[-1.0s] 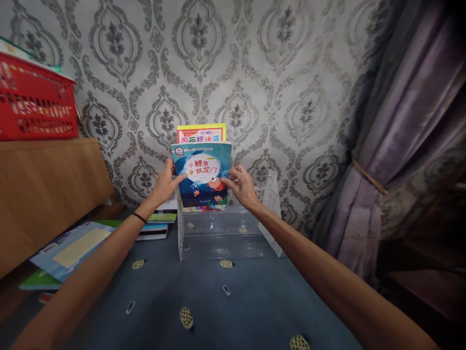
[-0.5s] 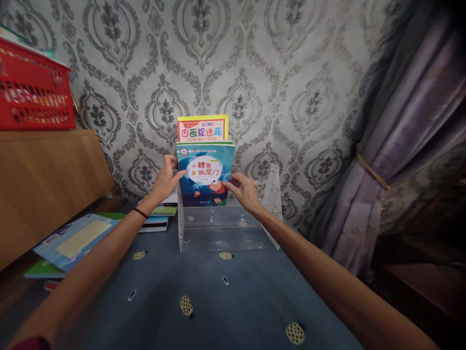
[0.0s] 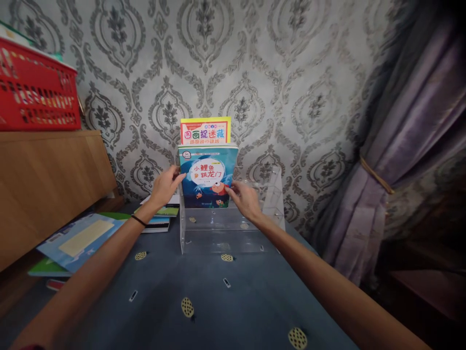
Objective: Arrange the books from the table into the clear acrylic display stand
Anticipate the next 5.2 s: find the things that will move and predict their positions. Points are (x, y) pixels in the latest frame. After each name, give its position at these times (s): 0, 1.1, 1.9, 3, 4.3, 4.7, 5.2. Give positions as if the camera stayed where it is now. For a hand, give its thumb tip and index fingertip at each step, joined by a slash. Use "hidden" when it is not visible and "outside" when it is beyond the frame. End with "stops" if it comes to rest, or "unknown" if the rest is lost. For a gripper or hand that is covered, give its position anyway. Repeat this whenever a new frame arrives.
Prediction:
left hand: (184, 174)/(181, 176) (183, 179)/(179, 185) (182, 181)/(179, 181) (176, 173)/(178, 172) (179, 193)/(181, 188) (179, 192)/(182, 190) (178, 174)/(179, 166)
right hand: (226, 189)/(226, 188) (226, 191)/(227, 195) (226, 191)/(225, 187) (225, 187)/(225, 180) (226, 195)/(229, 198) (226, 195)/(229, 199) (226, 187)/(228, 185)

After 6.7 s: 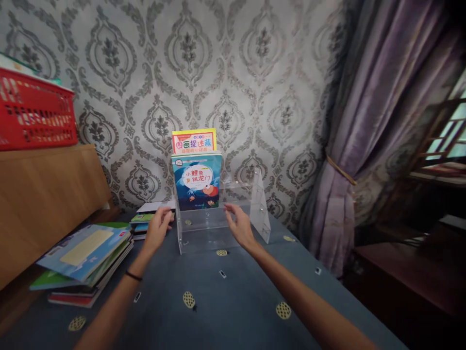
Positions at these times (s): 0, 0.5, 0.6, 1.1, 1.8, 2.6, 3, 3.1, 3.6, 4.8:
left hand: (171, 212)/(171, 210) (175, 244)/(173, 243) (176, 244)/(174, 244) (178, 246)/(175, 246) (173, 211)/(171, 206) (180, 205)/(178, 194) (179, 205)/(179, 194) (179, 205)/(178, 194) (177, 211)/(174, 198) (153, 218)/(156, 213)
right hand: (227, 211)/(222, 204) (221, 212)/(219, 200) (221, 212)/(218, 201) (222, 202)/(223, 188) (215, 201)/(212, 189) (212, 201)/(216, 191) (211, 202)/(216, 192) (211, 202)/(216, 192) (211, 203)/(217, 192) (179, 280)/(177, 284)

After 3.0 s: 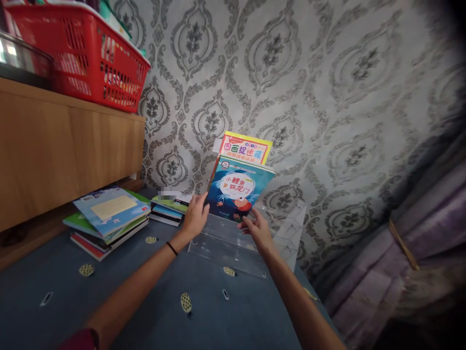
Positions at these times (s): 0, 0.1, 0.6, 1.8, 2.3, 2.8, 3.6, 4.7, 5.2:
left hand: (206, 204)/(209, 192) (205, 204)/(208, 192) (202, 209)/(203, 194) (173, 204)/(177, 200) (179, 201)/(183, 201) (176, 199)/(181, 199) (175, 204)/(183, 201) (165, 226)/(160, 210) (164, 221)/(166, 213)
right hand: (241, 215)/(245, 206) (241, 215)/(245, 206) (240, 216)/(247, 206) (186, 278)/(179, 279) (191, 279)/(180, 280) (190, 275)/(180, 279) (190, 276)/(180, 278) (184, 271)/(176, 268) (166, 211)/(170, 205)

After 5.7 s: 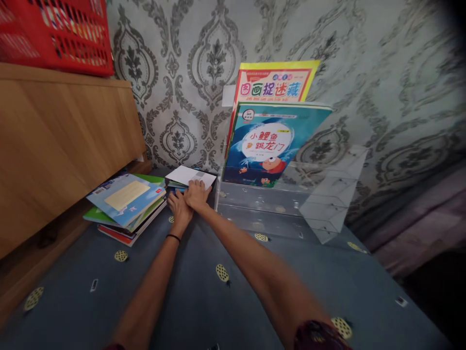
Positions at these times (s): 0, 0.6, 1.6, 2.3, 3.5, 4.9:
thin white booklet: (191, 177) (193, 177) (188, 177) (187, 221) (210, 297) (206, 294)
left hand: (186, 197)/(178, 191) (186, 196)/(179, 192) (186, 186)/(188, 187) (158, 232)/(177, 229) (202, 286)/(214, 280) (190, 259)/(197, 246)
right hand: (187, 189)/(188, 184) (190, 193)/(190, 184) (202, 260)/(190, 259) (218, 263)/(206, 254) (216, 270)/(216, 249) (214, 276)/(217, 250)

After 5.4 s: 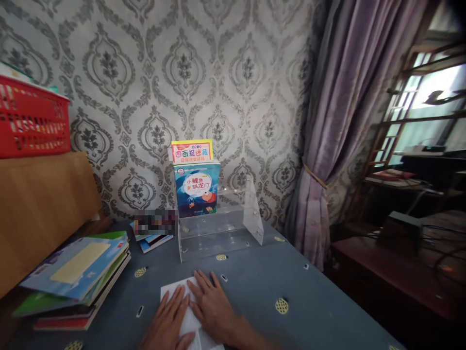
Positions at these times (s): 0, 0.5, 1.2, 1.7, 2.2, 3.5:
thin white booklet: (188, 316) (190, 344) (188, 345) (185, 346) (181, 336) (184, 338)
left hand: (186, 329)/(192, 296) (189, 329)/(193, 298) (192, 337)/(190, 299) (186, 327)/(187, 298) (176, 316)/(181, 293) (166, 319)/(166, 293)
right hand: (189, 303)/(186, 284) (192, 308)/(187, 287) outside/(188, 337) outside outside/(182, 349) (198, 331)/(193, 298)

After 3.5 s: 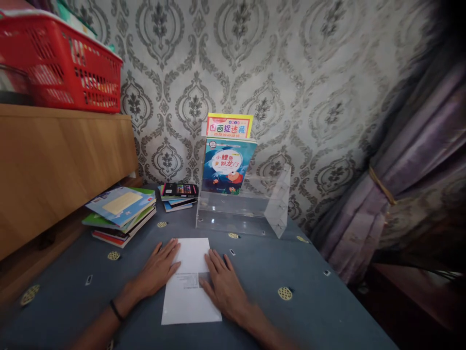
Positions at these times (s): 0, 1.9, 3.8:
thin white booklet: (190, 279) (189, 305) (217, 231)
left hand: (178, 262)/(181, 245) (169, 329)/(187, 321) unknown
right hand: (202, 278)/(202, 255) (217, 340)/(200, 318) (220, 248)/(222, 262)

